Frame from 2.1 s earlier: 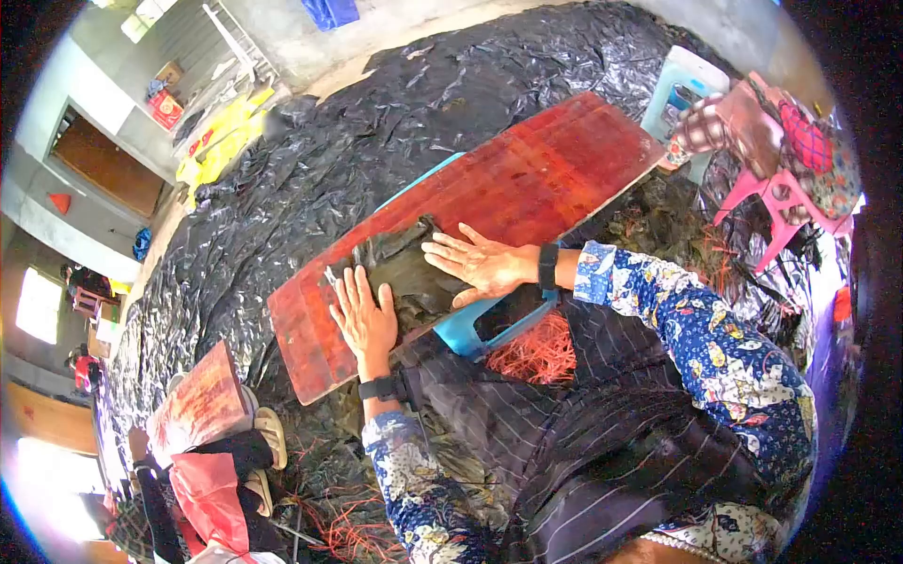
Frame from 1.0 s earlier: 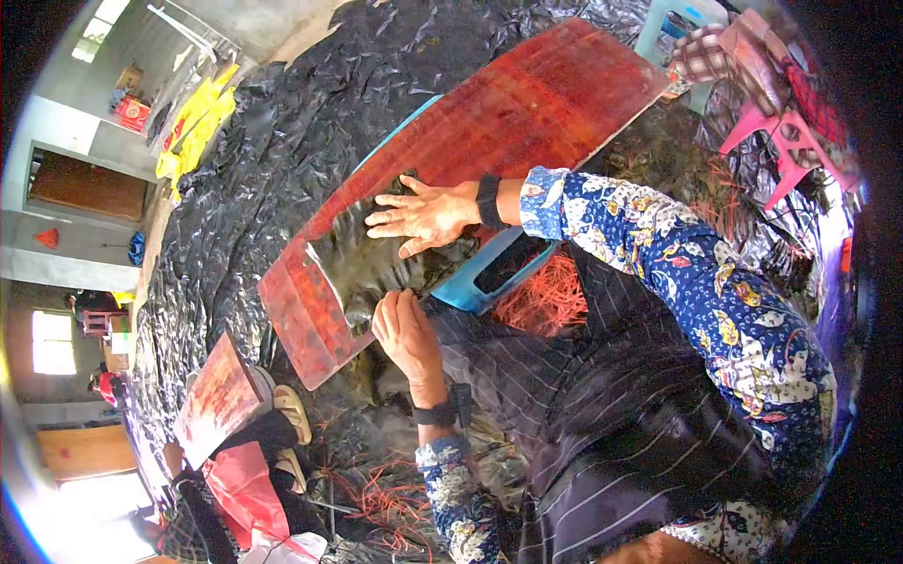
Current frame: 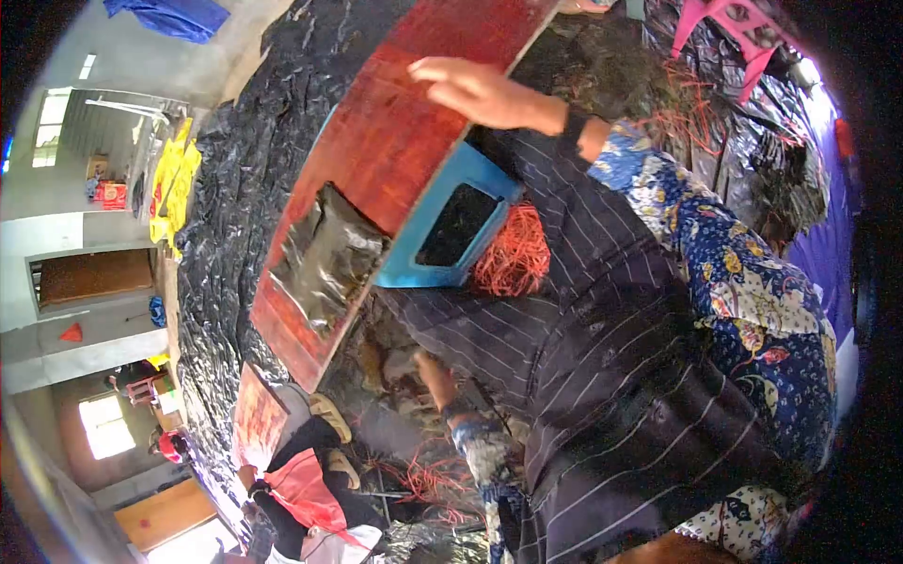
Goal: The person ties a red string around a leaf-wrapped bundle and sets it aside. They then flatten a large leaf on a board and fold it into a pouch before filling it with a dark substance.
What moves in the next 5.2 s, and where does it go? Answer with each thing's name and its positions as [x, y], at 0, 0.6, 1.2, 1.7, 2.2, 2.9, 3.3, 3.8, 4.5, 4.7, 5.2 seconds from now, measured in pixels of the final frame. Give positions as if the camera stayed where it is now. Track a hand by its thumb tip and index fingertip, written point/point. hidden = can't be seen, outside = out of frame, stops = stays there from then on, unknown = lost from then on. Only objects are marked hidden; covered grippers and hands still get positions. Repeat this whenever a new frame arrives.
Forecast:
red string: hidden hidden hidden hidden hidden hidden hidden hidden [452, 268] [447, 275] [409, 307]
left hand: [407, 358]/[393, 358] [450, 322]/[440, 317] [433, 350]/[434, 344] [395, 344]/[368, 357] [396, 359]/[369, 373] [380, 369]/[364, 380] [380, 372]/[365, 379] [373, 367]/[360, 374] [420, 322]/[393, 309] [448, 295]/[433, 279] [350, 334]/[349, 326]
right hand: [434, 95]/[412, 74] [610, 95]/[599, 101] [592, 102]/[580, 111] [506, 287]/[505, 271] [516, 281]/[510, 279] [534, 209]/[537, 224] [536, 261]/[546, 259] [502, 244]/[505, 240] [466, 266]/[473, 267] [463, 270]/[467, 271] [487, 274]/[490, 267]

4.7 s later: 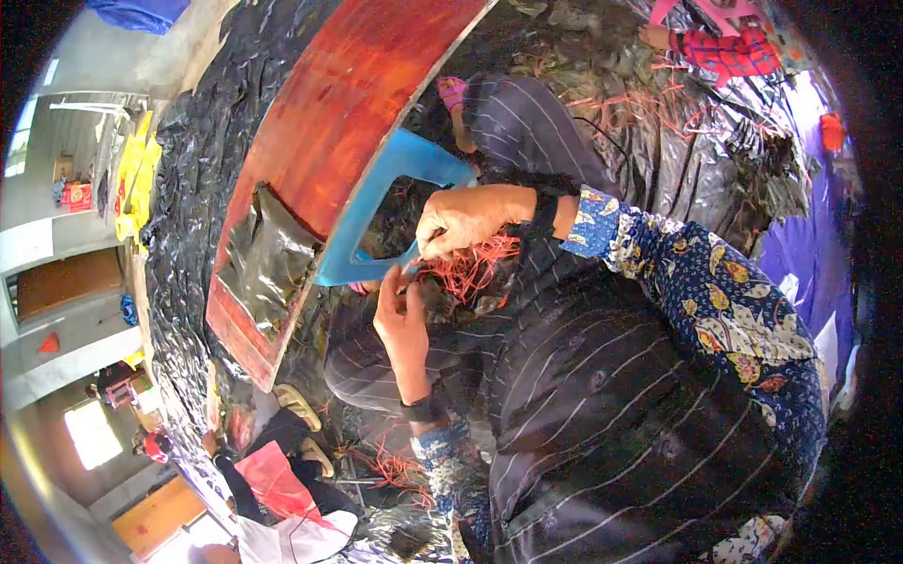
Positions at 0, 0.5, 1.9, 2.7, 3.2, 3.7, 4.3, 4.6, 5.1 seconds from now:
folded dark green leaf bundle: [271, 258] [271, 258] [271, 258] [249, 268] [219, 283] [229, 272] [241, 295] stops
red string: [412, 264] [370, 301] [337, 202] [313, 193] [298, 209] [247, 215] [346, 289] [300, 332] [285, 341]
left hand: [413, 286]/[396, 268] [302, 337]/[302, 326] [321, 270]/[315, 262] [301, 255]/[304, 262] [273, 276]/[292, 280] [333, 257]/[320, 249] [346, 305]/[329, 303] [312, 324]/[312, 325] [281, 357]/[281, 355]
right hand: [430, 257]/[436, 258] [459, 260]/[462, 252] [345, 136]/[356, 133] [329, 130]/[326, 114] [304, 147]/[299, 135] [256, 211]/[250, 207] [256, 219]/[259, 217] [269, 220]/[270, 220] [263, 195]/[272, 184]

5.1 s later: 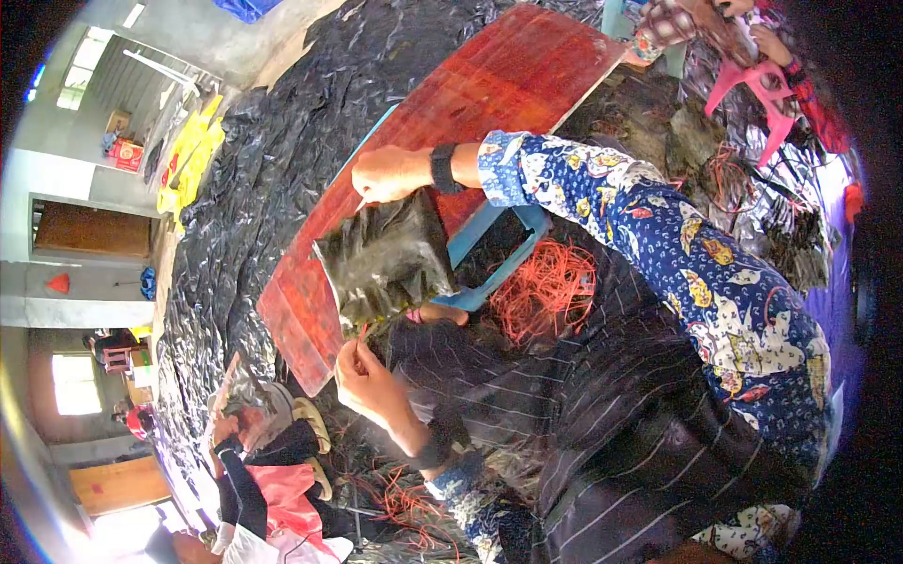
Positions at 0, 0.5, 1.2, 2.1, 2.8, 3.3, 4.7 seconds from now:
red string: [363, 331] [375, 181] [353, 272] [353, 267] [326, 282] [372, 277] [387, 294]
left hand: [359, 344]/[356, 343] [360, 341]/[358, 332] [368, 275]/[352, 258] [352, 275]/[357, 266] [334, 277]/[338, 264] [345, 284]/[349, 268] [392, 310]/[373, 309]
right hand: [370, 197]/[380, 190] [384, 152]/[385, 144] [374, 280]/[370, 279] [354, 258]/[337, 256] [375, 293]/[359, 280] [367, 283]/[371, 278] [394, 290]/[388, 290]

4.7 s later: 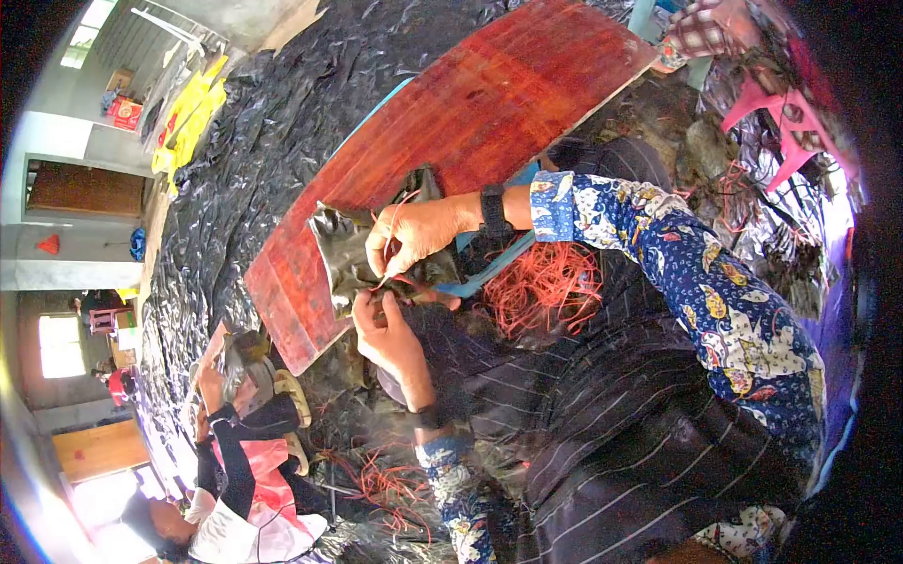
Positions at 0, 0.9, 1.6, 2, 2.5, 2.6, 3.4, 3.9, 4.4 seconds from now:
red string: [384, 278] [400, 251] [368, 245] [362, 257] [370, 249] [366, 248] [375, 247] stops
left hand: [387, 295]/[367, 291] [352, 254]/[352, 237] [356, 260]/[354, 254] [355, 271]/[353, 263] [361, 255]/[360, 255] [358, 251]/[359, 251] [378, 253]/[372, 242] [373, 252]/[372, 252] [374, 251]/[375, 255]
right hand: [392, 275]/[386, 274] [385, 260]/[373, 258] [383, 241]/[383, 233] [370, 250]/[367, 243] [376, 256]/[373, 256] [377, 259]/[373, 259] [378, 248]/[379, 251] [379, 252]/[376, 257] [382, 250]/[375, 249]

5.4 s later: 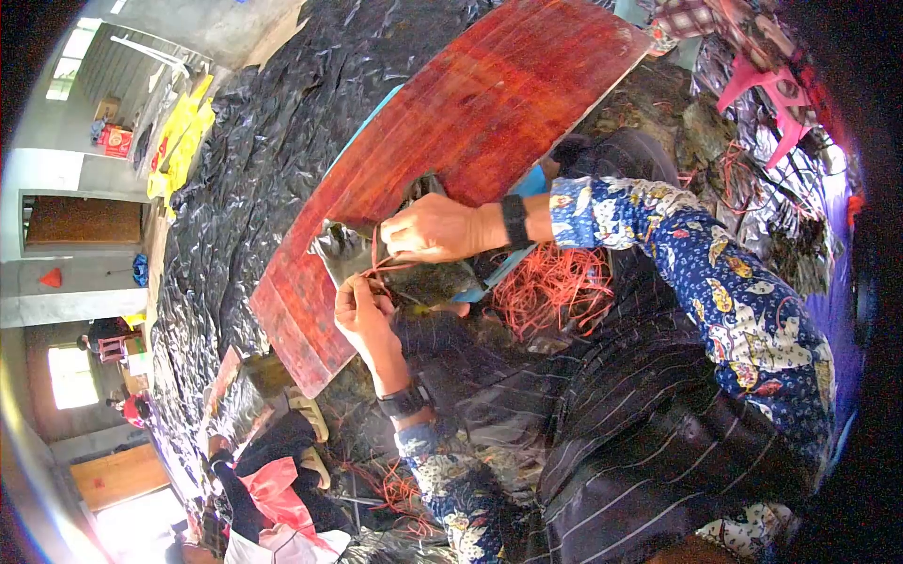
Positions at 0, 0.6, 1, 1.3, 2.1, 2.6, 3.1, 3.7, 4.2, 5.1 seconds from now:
folded dark green leaf bundle: [399, 265] [405, 254] [407, 249] [402, 251] [397, 256] [403, 254] [399, 249] [395, 251] [387, 246] [408, 237]
red string: [377, 268] [402, 247] [402, 247] [402, 247] [402, 247] [402, 247] [402, 247] [402, 247] [383, 251] [407, 244]
left hand: [360, 274]/[371, 274] [365, 252]/[362, 236] [380, 232]/[363, 216] [390, 264]/[343, 238] [409, 312]/[403, 283] [378, 273]/[346, 247] [395, 273]/[353, 246] [370, 254]/[342, 233] [337, 273]/[326, 272] [368, 265]/[348, 258]
right hand: [399, 263]/[399, 252] [414, 248]/[401, 232] [418, 252]/[392, 225] [419, 257]/[389, 216] unknown

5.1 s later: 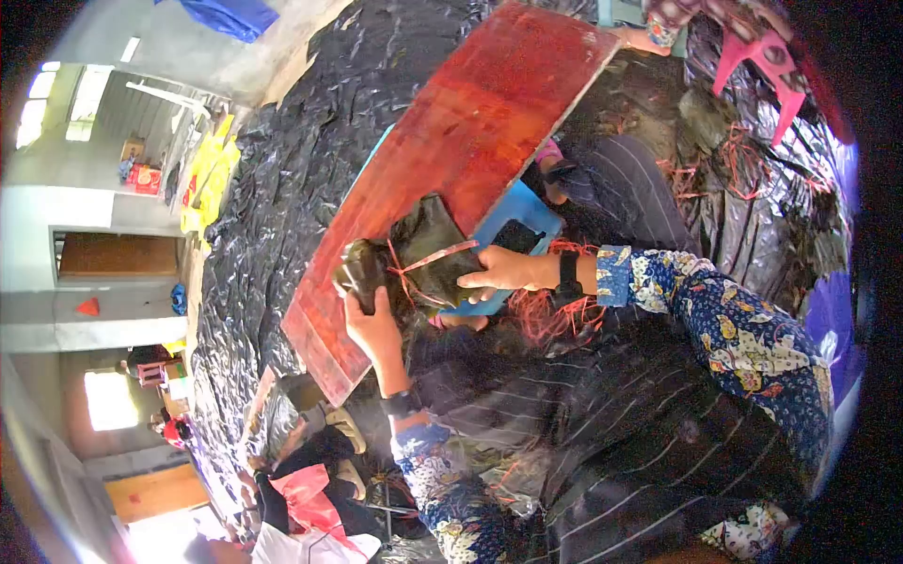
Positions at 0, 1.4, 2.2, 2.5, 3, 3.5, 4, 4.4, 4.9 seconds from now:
folded dark green leaf bundle: [409, 262] [399, 278] [409, 266] [392, 269] [342, 313] [439, 494] hidden hidden hidden
red string: [401, 271] [394, 276] [400, 268] [379, 286] [344, 316] hidden hidden hidden hidden
left hand: [379, 289]/[361, 284] [350, 295]/[325, 283] [448, 278]/[428, 245] [409, 278]/[391, 252] [351, 351]/[294, 344] [438, 516]/[415, 520] [394, 520]/[376, 521] [507, 447]/[502, 449] [461, 438]/[460, 437]
right hand: [458, 285]/[463, 290] [422, 241]/[398, 218] [519, 262]/[516, 251] [524, 266]/[521, 255] [518, 284]/[516, 278] [508, 326]/[506, 324] [527, 336]/[523, 330] [543, 332]/[538, 322] [534, 323]/[533, 315]

